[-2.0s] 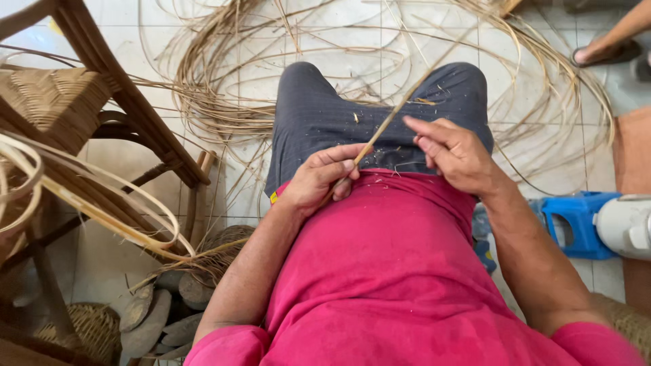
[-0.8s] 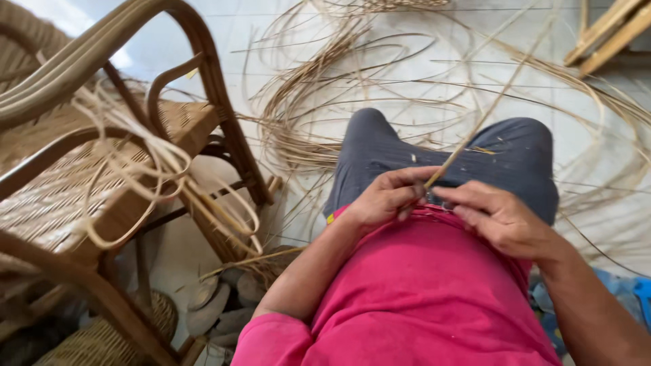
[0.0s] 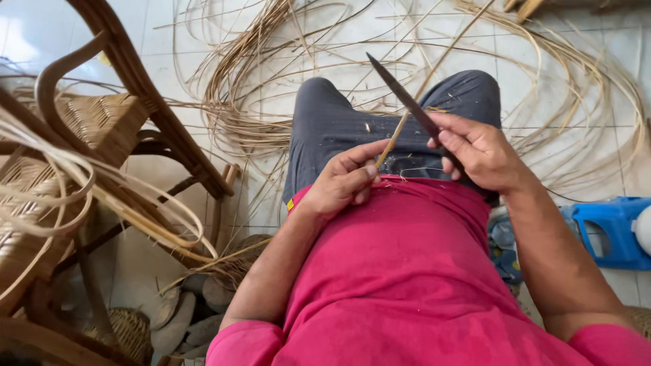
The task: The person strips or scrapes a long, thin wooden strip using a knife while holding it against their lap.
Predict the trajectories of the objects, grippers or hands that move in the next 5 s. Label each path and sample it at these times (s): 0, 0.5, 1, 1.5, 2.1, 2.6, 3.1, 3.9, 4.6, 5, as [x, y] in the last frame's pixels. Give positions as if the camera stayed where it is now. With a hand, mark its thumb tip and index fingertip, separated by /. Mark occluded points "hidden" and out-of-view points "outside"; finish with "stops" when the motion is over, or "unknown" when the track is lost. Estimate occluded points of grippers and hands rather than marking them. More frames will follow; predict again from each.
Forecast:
long thin rattan strip: [406, 117] [413, 114] [418, 129] [427, 111] [421, 108] [419, 112] [422, 112] [432, 120] [427, 106] [430, 114]
black-handled knife: [417, 111] [389, 163] [443, 111] hidden hidden [407, 170] [429, 104] [443, 89] [426, 167] [429, 171]
left hand: [375, 171]/[387, 143] [376, 171]/[390, 147] [367, 185]/[387, 164] [383, 163]/[399, 141] [378, 169]/[394, 144] [375, 170]/[392, 144] [377, 175]/[396, 147] [394, 159]/[414, 140] [384, 161]/[405, 132] [385, 162]/[403, 136]
right hand: [444, 135]/[425, 116] [420, 175]/[395, 157] [456, 121]/[434, 94] [418, 177]/[397, 159] [440, 158]/[421, 132] [426, 185]/[403, 167] [454, 139]/[440, 111] [461, 116]/[445, 91] [428, 178]/[409, 162] [435, 173]/[417, 157]

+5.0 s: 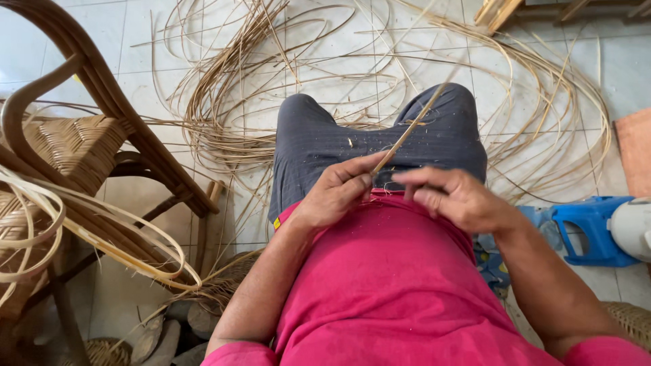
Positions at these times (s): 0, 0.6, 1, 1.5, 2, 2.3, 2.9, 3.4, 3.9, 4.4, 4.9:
long thin rattan strip: [409, 130] [407, 128] [401, 130] [411, 128] [417, 138] [423, 134] [427, 130] [417, 129] [419, 134] [420, 136] [419, 140]
black-handled knife: [412, 185] [410, 179] [412, 163] [376, 175] [406, 157] [410, 168] [392, 181] [434, 173] [457, 159] [435, 195] [391, 181]
left hand: [369, 178]/[385, 152] [368, 179]/[384, 157] [366, 179]/[384, 153] [368, 181]/[388, 156] [371, 185]/[391, 163] [372, 181]/[389, 171] [372, 178]/[384, 181] [367, 180]/[379, 179] stops
right hand: [418, 187]/[399, 172] [410, 185]/[392, 171] [412, 171]/[397, 150] [400, 193]/[386, 172] [416, 176]/[397, 142] [412, 183]/[393, 145] [398, 199]/[379, 158] [418, 167]/[399, 121] [449, 146]/[434, 98] [420, 182]/[398, 136] [407, 202]/[380, 157]

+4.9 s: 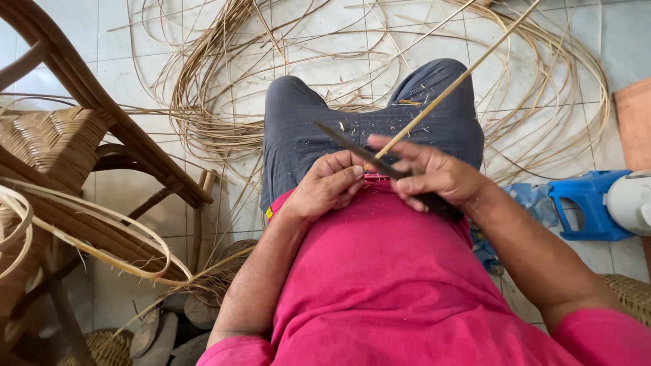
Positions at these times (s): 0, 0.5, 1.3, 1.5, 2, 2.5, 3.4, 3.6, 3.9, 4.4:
long thin rattan strip: [413, 123] [412, 120] [402, 139] [426, 120] [421, 111] [427, 105] [407, 108] [405, 114] stops
black-handled knife: [384, 168] [439, 173] [428, 114] [431, 112] [412, 123] [429, 113] [420, 171] [434, 152] [417, 185] [431, 111]
left hand: [362, 170]/[374, 171] [367, 167]/[379, 164] [361, 185]/[367, 185] [385, 171]/[385, 160] [352, 67]/[351, 80] [383, 163]/[384, 165] [359, 160]/[372, 167] [357, 163]/[368, 173] [358, 162]/[369, 170] [357, 168]/[369, 175]
right hand: [401, 189]/[372, 143] [422, 160]/[400, 111] [406, 134]/[411, 122] [408, 136]/[414, 126] [395, 147]/[399, 134] [407, 127]/[412, 114] [404, 151]/[378, 111] [417, 136]/[393, 96] [399, 171]/[372, 128] [431, 126]/[411, 80]

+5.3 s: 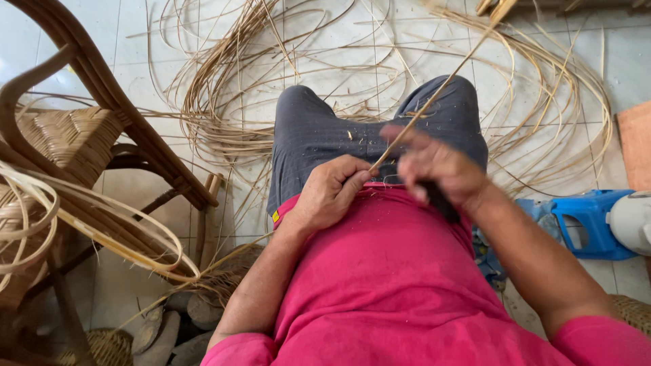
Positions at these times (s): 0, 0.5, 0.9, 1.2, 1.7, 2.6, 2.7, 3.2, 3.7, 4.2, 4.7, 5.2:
long thin rattan strip: [408, 127] [406, 122] [404, 123] [409, 126] [404, 135] [409, 132] [414, 125] [413, 106] [421, 121] [414, 121] [429, 115] [429, 121]
black-handled knife: [424, 183] [404, 194] [414, 191] [450, 149] [443, 118] [424, 126] [432, 119] [418, 168] [411, 178] [448, 117] [438, 162] [407, 187]
left hand: [368, 172]/[376, 173] [359, 166]/[369, 164] [359, 167]/[369, 166] [358, 172]/[369, 168] [362, 177]/[374, 175] [350, 68]/[339, 94] [359, 88]/[336, 93] [368, 155]/[377, 150] [370, 164]/[376, 162] [357, 170]/[364, 167] [380, 158]/[386, 156] [376, 161]/[387, 159]
right hand: [409, 168]/[386, 131] [391, 184]/[367, 145] [400, 173]/[378, 134] [439, 130]/[426, 84] [415, 122]/[417, 104] [394, 145]/[397, 133] [401, 135]/[405, 122] [404, 145]/[388, 115] [400, 167]/[382, 132] [448, 115]/[435, 82] [431, 137]/[422, 103] [399, 179]/[383, 141]

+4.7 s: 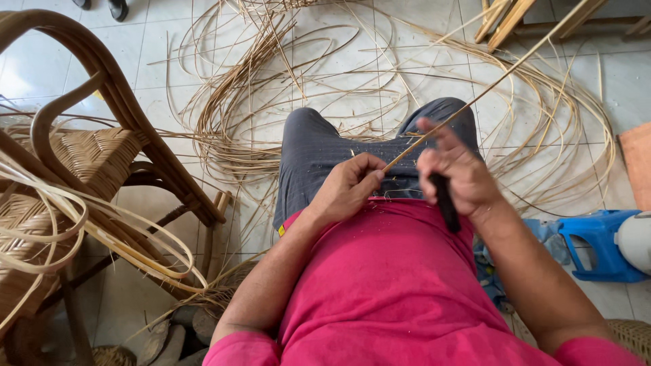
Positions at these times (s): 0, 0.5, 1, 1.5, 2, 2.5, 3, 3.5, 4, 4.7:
long thin rattan strip: [427, 134] [427, 139] [420, 141] [417, 139] [422, 141] [426, 143] [433, 167] [431, 186] [451, 173] [442, 154]
black-handled knife: [437, 178] [407, 202] [436, 188] [436, 139] [427, 191] [399, 176] [529, 129] [531, 144] [517, 145] [450, 196]
left hand: [381, 174]/[387, 172] [377, 177]/[388, 175] [370, 183]/[380, 177] [374, 184]/[381, 179] [378, 185]/[385, 180] [374, 188]/[382, 183] [344, 205]/[351, 208] [343, 219]/[349, 224] [375, 212]/[379, 212] [370, 206]/[375, 206]
right hand: [429, 154]/[421, 122] [400, 194]/[384, 158] [425, 167]/[410, 130] [438, 146]/[425, 108] [417, 178]/[394, 149] [409, 187]/[394, 155] [531, 157]/[511, 119] [533, 178]/[508, 140] [520, 171]/[507, 128] [440, 179]/[426, 146]

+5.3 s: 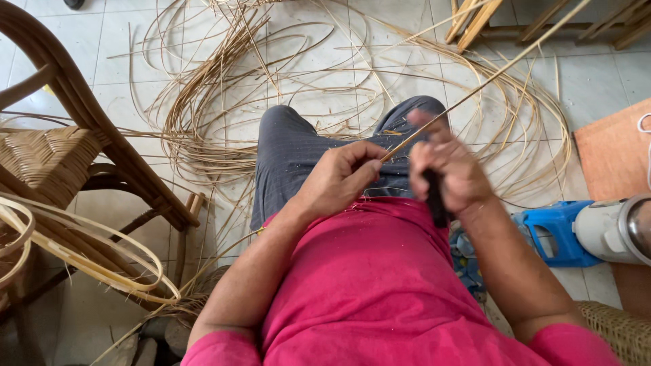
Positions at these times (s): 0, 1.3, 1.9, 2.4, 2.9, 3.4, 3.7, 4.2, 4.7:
long thin rattan strip: [427, 126] [407, 130] [400, 99] [402, 112] [401, 37] [392, 26] [403, 60] [411, 84] [395, 121]
black-handled knife: [430, 175] [397, 195] [362, 174] [387, 160] [527, 132] hidden hidden hidden [468, 193]
left hand: [377, 167]/[389, 164] [349, 178]/[360, 174] [349, 168]/[357, 168] [341, 177]/[353, 169] [340, 110]/[346, 108] [342, 110]/[354, 99] [357, 134]/[369, 124] [361, 154]/[371, 144] [346, 176]/[356, 169]
right hand: [424, 148]/[411, 117] [383, 178]/[368, 144] [371, 187]/[356, 135] [385, 168]/[371, 120] [510, 136]/[509, 111] [441, 229]/[449, 219] [442, 221]/[450, 216] [452, 217]/[456, 219] [474, 176]/[469, 152]

